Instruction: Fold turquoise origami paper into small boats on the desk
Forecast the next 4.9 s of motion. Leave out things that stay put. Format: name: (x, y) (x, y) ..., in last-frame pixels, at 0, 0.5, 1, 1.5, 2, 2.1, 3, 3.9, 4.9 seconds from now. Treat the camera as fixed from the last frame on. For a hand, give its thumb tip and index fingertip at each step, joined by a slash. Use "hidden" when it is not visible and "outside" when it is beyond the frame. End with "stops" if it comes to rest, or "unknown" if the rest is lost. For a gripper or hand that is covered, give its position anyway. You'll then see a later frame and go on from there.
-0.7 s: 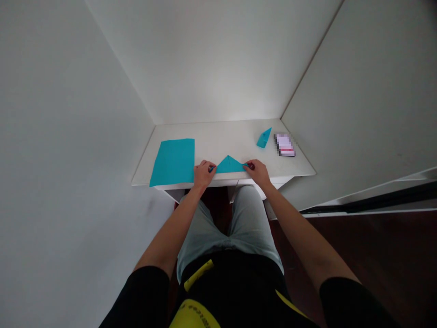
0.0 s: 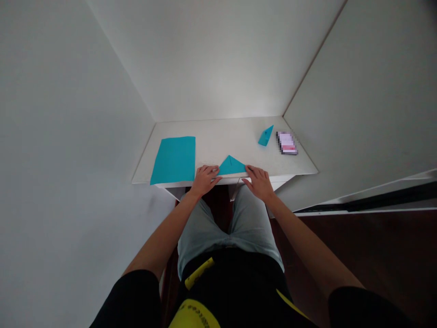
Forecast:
turquoise folded paper boat: (231, 166) (231, 163) (231, 157) (230, 157) (230, 159) (229, 159) (224, 158) (225, 160) (228, 163)
left hand: (220, 178)/(220, 172) (217, 167)/(218, 167) (219, 163)/(217, 161) (220, 164)/(217, 162) (220, 164)/(218, 161) (219, 162)/(217, 159) (220, 163)/(213, 151) (222, 167)/(219, 156) (222, 159)/(216, 160)
right hand: (243, 178)/(244, 167) (243, 167)/(243, 164) (241, 161)/(244, 156) (240, 156)/(244, 155) (241, 156)/(241, 152) (240, 156)/(238, 152) (231, 168)/(228, 160) (236, 166)/(232, 158) (237, 161)/(236, 156)

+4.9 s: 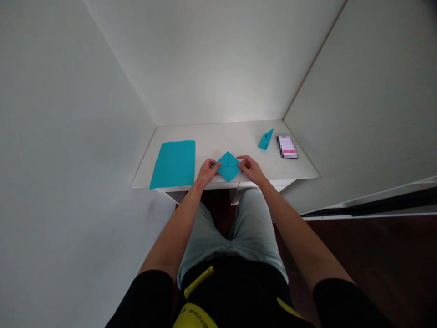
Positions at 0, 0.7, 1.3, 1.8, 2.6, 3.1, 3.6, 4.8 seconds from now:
left hand: (222, 163)/(216, 164) (227, 166)/(224, 166) (221, 161)/(219, 160) (223, 164)/(220, 162) (227, 167)/(224, 167) (228, 169)/(224, 169) (229, 165)/(228, 161) (235, 168)/(230, 160)
right hand: (237, 165)/(236, 160) (234, 168)/(235, 159) (239, 162)/(238, 162) (239, 164)/(239, 163) (233, 170)/(239, 172) (236, 163)/(238, 164) (234, 166)/(235, 164) (234, 171)/(235, 164)

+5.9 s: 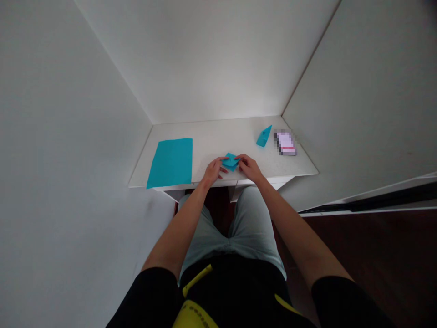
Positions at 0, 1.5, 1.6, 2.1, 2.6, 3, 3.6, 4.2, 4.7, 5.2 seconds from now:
turquoise folded paper boat: (230, 162) (231, 167) (231, 164) (229, 157) (228, 158) (229, 159) (229, 158) (226, 160) (238, 145) (252, 142)
left hand: (222, 161)/(228, 158) (227, 158)/(228, 161) (224, 155)/(226, 158) (210, 151)/(212, 155) (226, 161)/(221, 168) (220, 154)/(217, 165) (212, 151)/(212, 162) (208, 151)/(213, 159) (207, 152)/(211, 153) (213, 153)/(213, 154)
right hand: (238, 163)/(234, 160) (235, 159)/(239, 163) (238, 156)/(241, 161) (247, 151)/(250, 154) (239, 159)/(244, 161) (235, 160)/(234, 168) (254, 148)/(244, 152) (237, 161)/(239, 162) (248, 151)/(247, 151) (257, 156)/(259, 151)

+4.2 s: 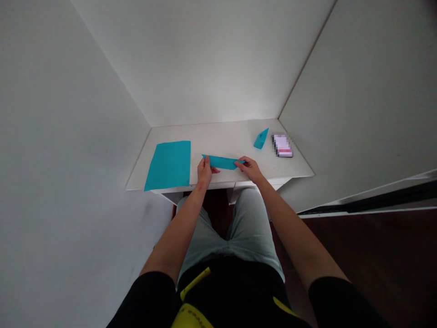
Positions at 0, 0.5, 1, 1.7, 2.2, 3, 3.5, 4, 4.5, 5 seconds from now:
turquoise folded paper boat: (223, 162) (235, 148) (250, 145) stops
turquoise origami paper sheet: (169, 165) (169, 165) (169, 165) (193, 167) (197, 156) (212, 175) (215, 167) stops
left hand: (206, 153)/(211, 161) (205, 155)/(209, 155) (211, 156)/(211, 156) (174, 176)/(175, 178) (170, 173)/(172, 169) (207, 195)/(214, 196) (214, 170)/(214, 163) (213, 174)/(211, 161) (203, 165)/(198, 156) (214, 170)/(212, 162)
right hand: (235, 163)/(237, 164) (245, 154)/(244, 154) (254, 158)/(256, 153) (253, 159)/(255, 155) (252, 158)/(255, 154) (231, 191)/(222, 178) (227, 171)/(236, 151) (203, 170)/(205, 160) (226, 171)/(226, 158) (227, 180)/(226, 171)

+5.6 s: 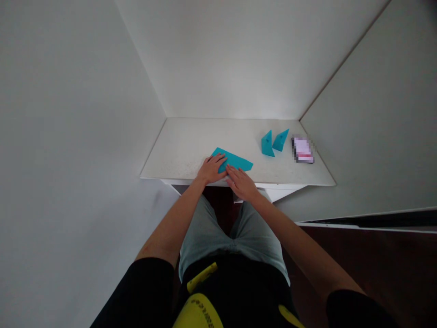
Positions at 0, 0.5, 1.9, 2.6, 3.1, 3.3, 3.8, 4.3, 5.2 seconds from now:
turquoise origami paper sheet: (230, 163) (237, 165) (236, 165) (238, 170) (236, 167) (235, 166) (234, 167) (232, 164) (231, 173)
left hand: (227, 170)/(227, 159) (230, 179)/(231, 163) (229, 166)/(232, 162) (229, 167)/(237, 170) (232, 182)/(234, 170) (229, 179)/(230, 168) (224, 166)/(228, 159) (241, 179)/(241, 166) (216, 176)/(217, 175)
right hand: (228, 178)/(226, 166) (243, 172)/(247, 160) (244, 171)/(243, 167) (247, 168)/(246, 160) (242, 177)/(245, 167) (244, 173)/(245, 167) (250, 167)/(249, 156) (250, 170)/(242, 165) (248, 176)/(246, 174)

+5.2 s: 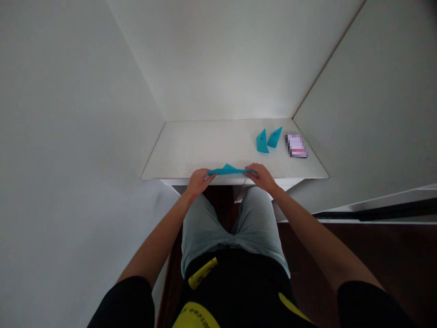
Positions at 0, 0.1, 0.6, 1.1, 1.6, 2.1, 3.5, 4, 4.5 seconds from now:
left hand: (214, 174)/(215, 173) (215, 166)/(214, 168) (214, 167)/(213, 162) (219, 179)/(220, 169) (217, 171)/(218, 170) (210, 160)/(211, 161) (217, 169)/(214, 159) (216, 169)/(215, 157) (215, 169)/(218, 162)
right hand: (244, 172)/(243, 171) (245, 164)/(245, 164) (248, 164)/(246, 162) (247, 163)/(248, 150) (247, 162)/(245, 155) (241, 174)/(240, 168) (244, 169)/(243, 163) (245, 169)/(241, 162) (239, 181)/(233, 173)

